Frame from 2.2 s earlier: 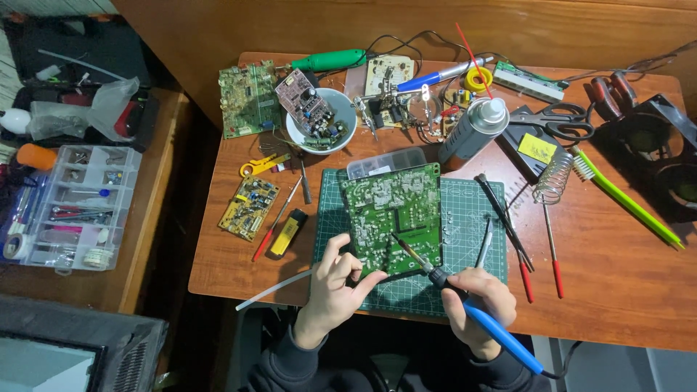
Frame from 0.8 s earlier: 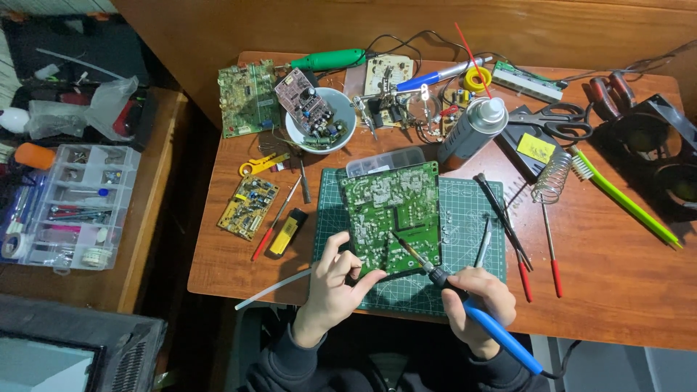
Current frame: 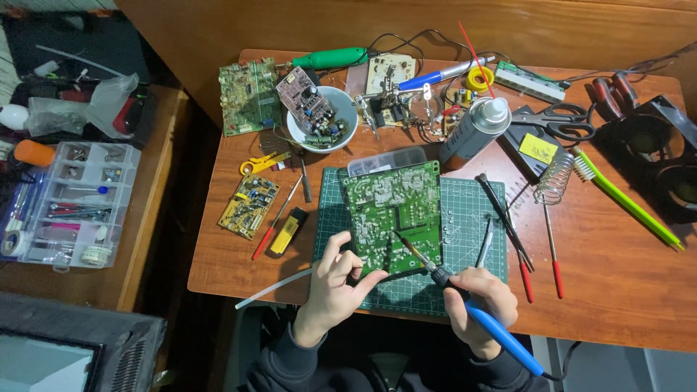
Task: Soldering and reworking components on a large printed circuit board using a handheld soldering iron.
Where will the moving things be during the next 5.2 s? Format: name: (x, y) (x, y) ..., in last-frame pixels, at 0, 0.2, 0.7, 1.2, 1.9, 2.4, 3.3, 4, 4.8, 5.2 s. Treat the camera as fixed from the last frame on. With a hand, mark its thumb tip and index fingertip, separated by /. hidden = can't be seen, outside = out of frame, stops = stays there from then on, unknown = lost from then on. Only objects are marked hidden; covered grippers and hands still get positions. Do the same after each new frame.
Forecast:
right hand: (448, 287)/(454, 282) (443, 288)/(451, 281) (442, 287)/(450, 281) (443, 288)/(450, 283) (442, 288)/(451, 282) (464, 281)/(464, 282) (459, 276)/(461, 287) (460, 277)/(460, 287) (462, 280)/(463, 291) (456, 284)/(458, 286)

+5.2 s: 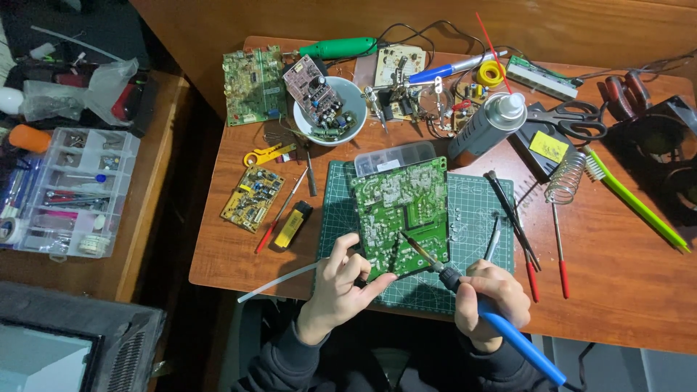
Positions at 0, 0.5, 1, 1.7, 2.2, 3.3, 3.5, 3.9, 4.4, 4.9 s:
right hand: (466, 284)/(467, 285) (465, 283)/(466, 287) (467, 285)/(469, 285) (463, 284)/(465, 284) (464, 288)/(465, 286) (456, 287)/(460, 287) (456, 285)/(459, 287) (452, 286)/(455, 288) (456, 285)/(458, 285) (458, 288)/(460, 288)

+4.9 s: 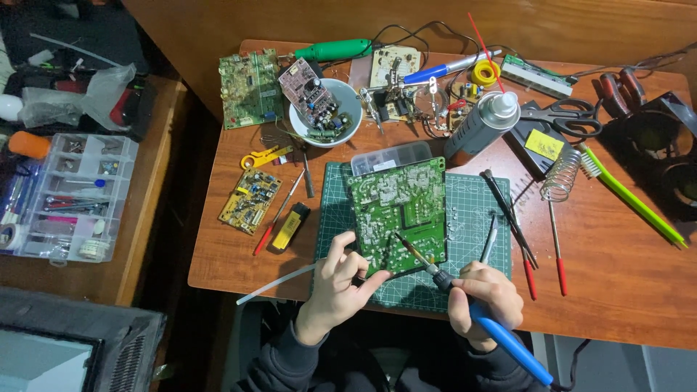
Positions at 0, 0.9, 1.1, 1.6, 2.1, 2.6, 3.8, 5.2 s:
blue-handled soldering iron with black collar: (474, 309) (473, 308) (473, 308) (473, 305) (471, 307) (474, 308) (470, 304) (458, 303)
right hand: (454, 287)/(457, 287) (455, 284)/(456, 284) (454, 283)/(454, 283) (454, 281)/(454, 282) (454, 282)/(452, 283) (456, 283)/(457, 286) (451, 281)/(451, 282) (436, 283)/(440, 280)

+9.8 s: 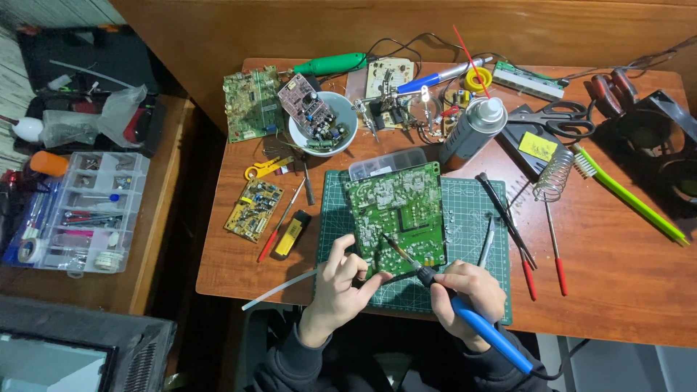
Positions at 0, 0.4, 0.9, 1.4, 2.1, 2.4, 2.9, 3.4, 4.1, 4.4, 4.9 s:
blue-handled soldering iron with black collar: (457, 305) (458, 306) (465, 302) (467, 303) (467, 303) (466, 302) (469, 302) (474, 306) (468, 304) stops
right hand: (433, 282)/(438, 282) (435, 284)/(438, 282) (447, 280)/(449, 282) (449, 280)/(451, 280) (446, 281)/(449, 279) (447, 281)/(449, 278) (452, 282)/(454, 280) (460, 284)/(459, 284) (451, 282)/(451, 282) (455, 284)/(456, 282) (449, 283)/(451, 280)

